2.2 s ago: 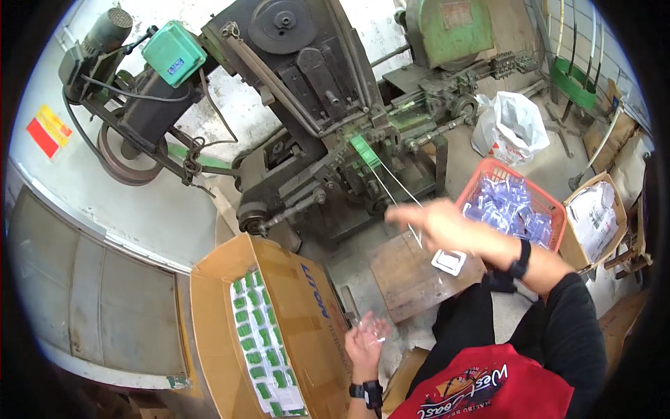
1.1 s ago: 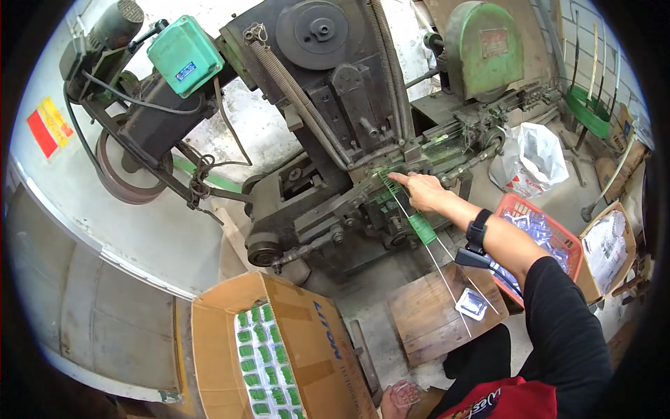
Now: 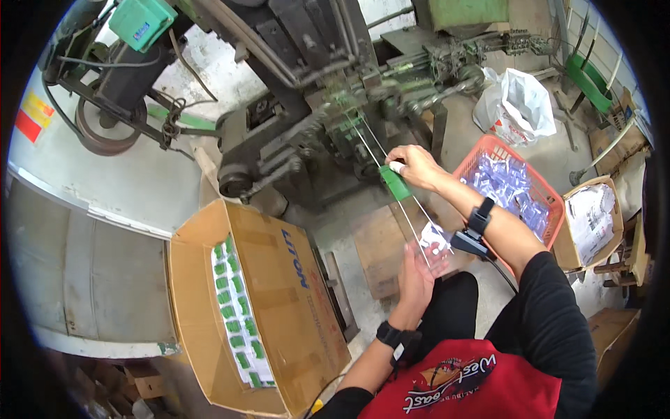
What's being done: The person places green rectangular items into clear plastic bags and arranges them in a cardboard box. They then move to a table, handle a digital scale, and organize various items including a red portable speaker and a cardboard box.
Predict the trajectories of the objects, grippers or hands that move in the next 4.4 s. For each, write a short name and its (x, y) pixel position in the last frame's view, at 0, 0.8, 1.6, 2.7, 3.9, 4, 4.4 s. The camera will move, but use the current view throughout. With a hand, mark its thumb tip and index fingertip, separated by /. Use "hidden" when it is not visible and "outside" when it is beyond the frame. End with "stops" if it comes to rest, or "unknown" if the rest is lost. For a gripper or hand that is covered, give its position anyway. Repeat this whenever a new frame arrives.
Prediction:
bunch of green clips: (395, 182) (440, 248) (430, 316) hidden hidden hidden hidden
clear plastic blister pack: (433, 255) (440, 251) (434, 304) hidden hidden hidden hidden
left hand: (406, 246)/(423, 237) (423, 229)/(439, 227) (422, 279)/(434, 276) (284, 372)/(280, 374) (522, 380)/(513, 376) (528, 384)/(519, 380) outside
right hand: (396, 166)/(390, 162) (447, 238)/(441, 227) (450, 309)/(437, 290) (474, 286)/(460, 277) (529, 391)/(530, 390) (531, 398)/(532, 397) outside

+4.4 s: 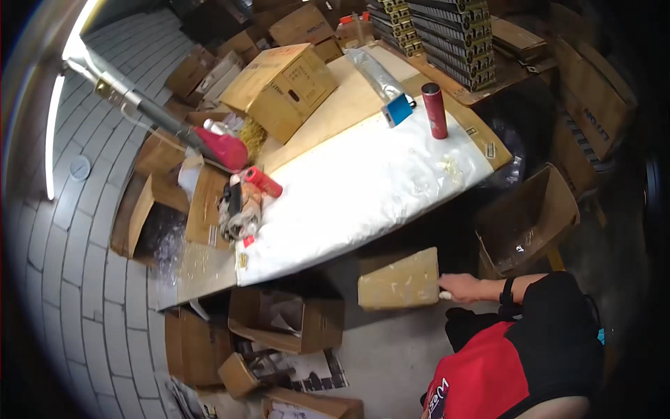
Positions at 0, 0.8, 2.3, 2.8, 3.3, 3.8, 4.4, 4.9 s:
silver digital scale with blue top: (399, 110) (399, 110) (341, 198) (335, 229) (333, 239) (341, 248) (334, 247) (336, 237)
left hand: (407, 386)/(413, 386) (394, 287)/(409, 286) (324, 192)/(313, 195) (303, 238)/(307, 238) (305, 252)/(306, 253) (322, 250)/(305, 247) (382, 228)/(346, 218) (395, 241)/(391, 220)
right hand: (444, 297)/(442, 288) (402, 152)/(411, 148) (356, 171)/(340, 193) (348, 204)/(329, 229) (344, 217)/(327, 243) (345, 223)/(328, 249) (344, 215)/(319, 241) (336, 212)/(318, 238)

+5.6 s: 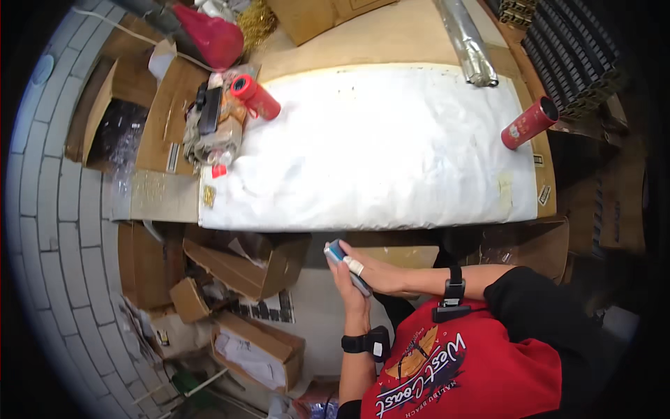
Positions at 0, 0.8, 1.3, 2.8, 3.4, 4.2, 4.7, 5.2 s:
silver digital scale with blue top: (347, 268) (331, 283) (330, 296) (404, 149) (472, 100) (489, 94) stops
left hand: (337, 263)/(330, 245) (292, 296)/(307, 262) (297, 310)/(311, 279) (361, 156)/(379, 146) (437, 92)/(447, 95) (462, 86)/(465, 89) (389, 165)/(393, 180) (309, 363)/(319, 360)
right hand: (346, 261)/(342, 243) (341, 273)/(329, 244) (326, 136)/(329, 107) (417, 206)/(405, 207) (462, 197)/(450, 186) (462, 197)/(449, 186) (454, 191)/(446, 182) (438, 236)/(400, 235)

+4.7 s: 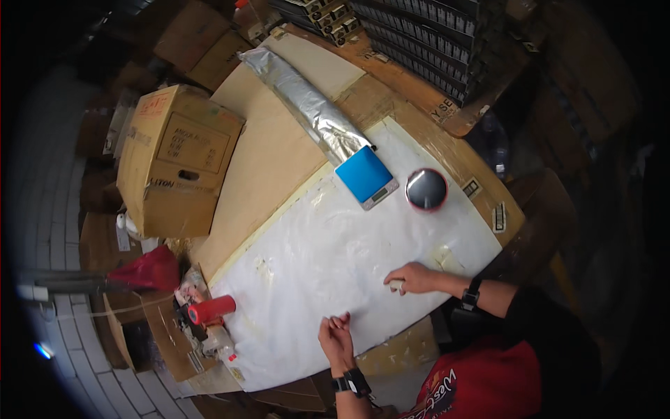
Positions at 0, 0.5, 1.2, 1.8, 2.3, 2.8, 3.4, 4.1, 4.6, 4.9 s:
left hand: (322, 319)/(331, 329) outside outside outside outside outside (244, 413)/(248, 415) outside (274, 411)/(277, 410) (263, 398)/(267, 396)
right hand: (397, 288)/(386, 283) (379, 367)/(355, 373) (422, 339)/(422, 331) (309, 393)/(308, 390) (258, 403)/(256, 398) (225, 374)/(219, 366) (227, 384)/(220, 379) (317, 409)/(318, 404) (284, 390)/(274, 378) (212, 318)/(187, 300)

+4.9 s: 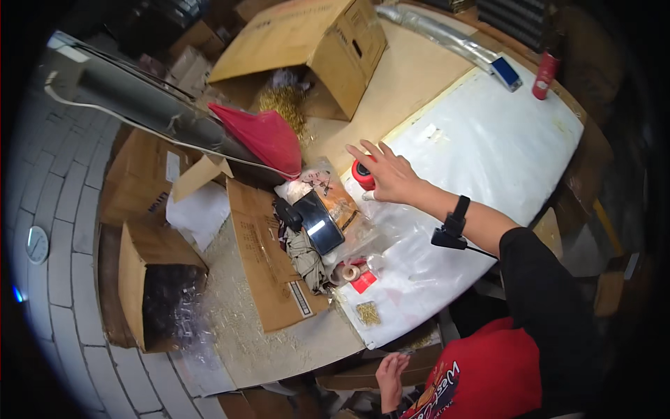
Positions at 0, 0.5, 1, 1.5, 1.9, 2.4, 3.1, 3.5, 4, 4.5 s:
bright red flask with strap: (365, 174) (438, 152) (468, 143) stops
large LITON anode foil cardboard box: (304, 52) (304, 52) (304, 52) (304, 52) (304, 52) (304, 52) (318, 45) (318, 49) (315, 49) (304, 48)
left hand: (394, 359)/(398, 354) (397, 256)/(386, 247) (342, 237)/(331, 222) (325, 244)/(319, 236) (328, 242)/(322, 234) (348, 229)/(342, 223) (330, 85)/(326, 95) (305, 49)/(302, 60) (302, 51)/(296, 60) (287, 46)/(283, 59)
right hand: (376, 193)/(355, 152) (442, 160)/(429, 124) (446, 175)/(434, 147) (340, 219)/(332, 203) (331, 181)/(322, 174) (334, 142)/(328, 131) (382, 97)/(388, 82) (356, 98)/(367, 84) (323, 145)/(319, 129) (346, 107)/(349, 109)

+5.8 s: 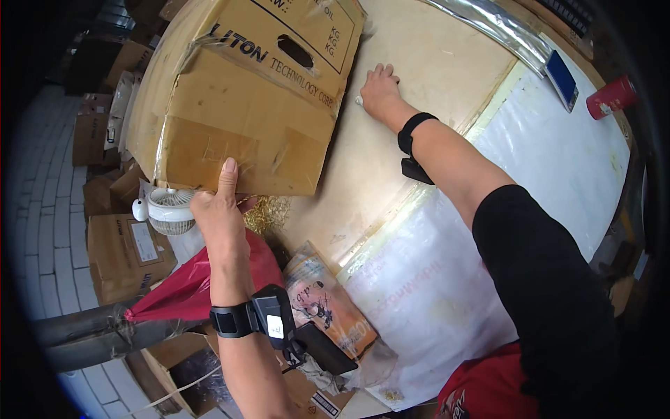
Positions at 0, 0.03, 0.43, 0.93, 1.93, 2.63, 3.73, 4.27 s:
large LITON anode foil cardboard box: (249, 94) (252, 94) (252, 79) (250, 69) stops
left hand: (232, 159)/(239, 167) (234, 160)/(240, 168) (263, 178)/(270, 188) (331, 263)/(335, 251) outside outside/(471, 418) (546, 364)/(542, 360) (576, 298)/(572, 295)
right hand: (369, 95)/(378, 80) (368, 95)/(378, 79) (366, 97)/(370, 77) (378, 130)/(384, 113) (459, 383)/(456, 378) (546, 350)/(545, 346) (610, 217)/(608, 215) (614, 217)/(611, 215)

